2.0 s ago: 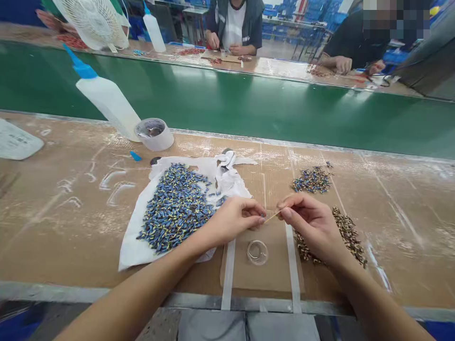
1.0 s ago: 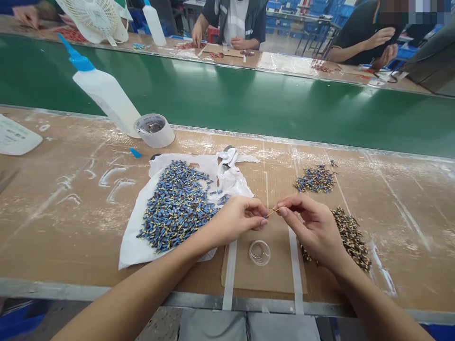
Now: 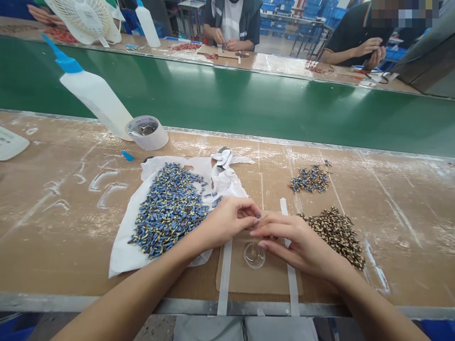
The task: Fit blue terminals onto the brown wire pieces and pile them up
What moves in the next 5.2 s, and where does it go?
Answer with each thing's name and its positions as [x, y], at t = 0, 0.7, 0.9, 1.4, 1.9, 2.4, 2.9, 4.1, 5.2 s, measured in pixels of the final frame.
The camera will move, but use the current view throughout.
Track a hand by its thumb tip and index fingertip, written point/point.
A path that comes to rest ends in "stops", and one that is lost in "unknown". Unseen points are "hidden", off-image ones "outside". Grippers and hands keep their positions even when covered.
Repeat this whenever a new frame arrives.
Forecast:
small blue terminal: [258, 219] [258, 218] [257, 218] [261, 210] [261, 210] [260, 213] [259, 216] [259, 210] [259, 215]
small brown wire piece: hidden hidden [294, 206] [270, 206] [265, 209] [265, 210] [263, 215] [263, 209] [262, 213]
left hand: [258, 221]/[262, 222] [258, 221]/[260, 221] [258, 221]/[259, 221] [260, 214]/[264, 214] [259, 213]/[262, 214] [258, 214]/[254, 218] [253, 212]/[250, 222] [255, 213]/[255, 216] [252, 221]/[256, 228]
right hand: [262, 245]/[251, 243] [300, 216]/[301, 220] [300, 207]/[299, 213] [272, 209]/[272, 209] [266, 214]/[266, 214] [265, 215]/[267, 218] [265, 218]/[267, 223] [265, 212]/[265, 215] [261, 216]/[265, 225]

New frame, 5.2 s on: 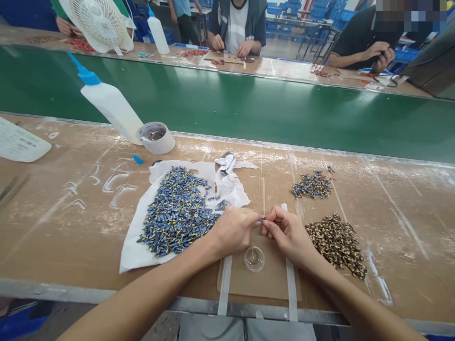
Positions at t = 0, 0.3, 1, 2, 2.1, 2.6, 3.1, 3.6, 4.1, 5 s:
small blue terminal: [261, 220] [260, 217] [262, 223] [287, 196] [306, 188] hidden hidden hidden hidden hidden
small brown wire piece: [264, 218] [263, 215] [265, 221] [291, 195] [309, 186] hidden hidden hidden hidden hidden
small blue terminal: hidden hidden hidden hidden hidden [207, 194] [200, 180] [237, 198] [253, 207] [257, 218]
left hand: [255, 225]/[257, 232] [255, 220]/[253, 229] [253, 228]/[257, 233] [229, 186]/[229, 191] [213, 184]/[211, 186] [207, 191]/[204, 196] [204, 178]/[202, 183] [236, 199]/[239, 195] [251, 208]/[256, 207] [256, 220]/[261, 220]
right hand: [263, 221]/[267, 230] [264, 217]/[266, 223] [264, 221]/[268, 231] [293, 197]/[289, 199] [309, 187]/[306, 191] [327, 180]/[322, 182] [319, 185]/[315, 188] [308, 188]/[304, 191] [288, 202]/[281, 204] [257, 249]/[254, 248]

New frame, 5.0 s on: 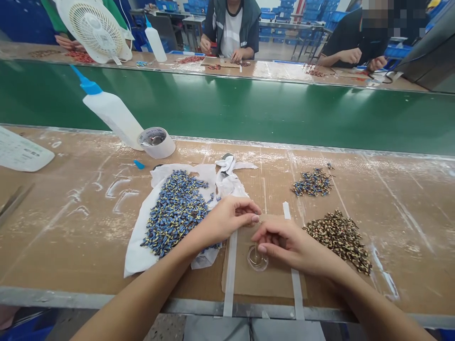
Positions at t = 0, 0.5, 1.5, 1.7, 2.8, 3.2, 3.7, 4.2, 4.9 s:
wooden toothpick: [257, 252] [255, 252] [276, 228] [274, 217] [270, 220] [270, 220] [263, 253] [254, 251] [254, 251]
small blue terminal: [258, 217] [259, 217] [262, 219] [266, 223] [266, 225] [266, 223] stops
left hand: [257, 219]/[263, 219] [258, 220]/[262, 220] [263, 222]/[264, 223] [267, 228]/[268, 228] [266, 228]/[268, 230] [265, 228]/[269, 231] [263, 227]/[268, 229] [263, 226]/[265, 228] [262, 224]/[263, 225]
right hand: [260, 247]/[256, 247] [255, 250]/[256, 253] [279, 222]/[278, 224] [284, 211]/[284, 212] [276, 217]/[276, 220] [275, 219]/[276, 221] [275, 251]/[271, 254] [333, 202]/[335, 207] [325, 216]/[325, 218]

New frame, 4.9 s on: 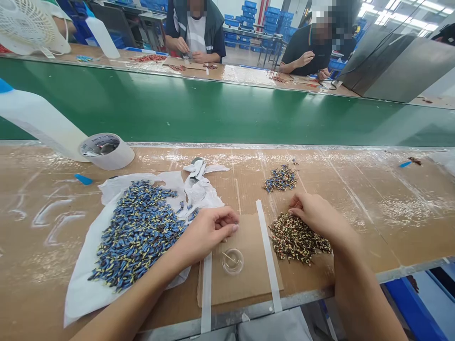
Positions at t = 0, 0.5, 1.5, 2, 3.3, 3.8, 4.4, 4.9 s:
small brown wire piece: [289, 210] [287, 203] [243, 211] [241, 221] [240, 216] [242, 219] [241, 222] [241, 217]
left hand: [236, 229]/[237, 229] [237, 226]/[238, 226] [236, 219]/[237, 222] [231, 222]/[235, 228] [234, 221]/[237, 226] [232, 224]/[236, 234] [227, 224]/[231, 237] [233, 224]/[235, 234]
right hand: [294, 210]/[294, 212] [290, 204]/[291, 209] [245, 216]/[244, 216] [243, 222]/[245, 228] [244, 218]/[242, 215] [243, 223]/[246, 227] [238, 225]/[243, 230] [242, 220]/[245, 224]

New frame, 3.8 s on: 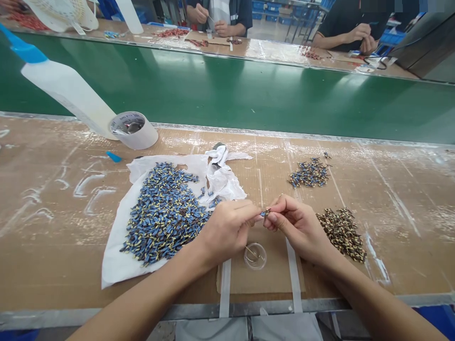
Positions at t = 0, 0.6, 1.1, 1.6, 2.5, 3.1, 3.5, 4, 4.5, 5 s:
small blue terminal: [263, 215] [263, 217] [263, 211] [260, 220] [259, 215] [258, 210] [317, 169] hidden hidden hidden
small brown wire piece: [267, 211] [266, 215] [266, 209] [263, 216] [262, 212] [261, 208] [320, 167] hidden hidden hidden
small blue terminal: hidden hidden hidden hidden hidden hidden hidden [204, 174] [228, 188] [259, 210]
left hand: [256, 215]/[259, 227] [252, 215]/[254, 229] [258, 215]/[258, 226] [248, 222]/[254, 231] [249, 221]/[254, 229] [250, 216]/[252, 227] [200, 189]/[200, 190] [201, 176]/[206, 175] [231, 188]/[227, 193] [264, 212]/[261, 215]
right hand: [269, 216]/[272, 221] [263, 218]/[268, 224] [268, 213]/[271, 217] [264, 220]/[271, 227] [262, 215]/[265, 221] [264, 211]/[264, 217] [319, 170]/[319, 173] [332, 165]/[326, 165] [313, 176]/[309, 175] [264, 214]/[260, 211]

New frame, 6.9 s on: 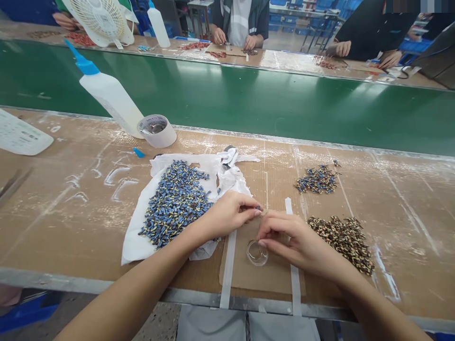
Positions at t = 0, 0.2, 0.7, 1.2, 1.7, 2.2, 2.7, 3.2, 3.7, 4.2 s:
wooden toothpick: [257, 248] [261, 249] [278, 205] [275, 205] [274, 207] [272, 209] [255, 247] [253, 244] stops
left hand: [260, 214]/[262, 221] [259, 213]/[261, 219] [267, 216]/[270, 220] [268, 215]/[269, 224] [268, 216]/[269, 224] [268, 216]/[268, 225] [259, 213]/[267, 214] [258, 210]/[263, 211] stops
right hand: [261, 243]/[265, 249] [265, 244]/[269, 251] [288, 201]/[288, 203] [284, 204]/[284, 203] [280, 209]/[279, 207] [278, 210]/[277, 209] [264, 252]/[259, 257] [333, 190]/[331, 195] [332, 211]/[329, 212] [315, 210]/[306, 205]

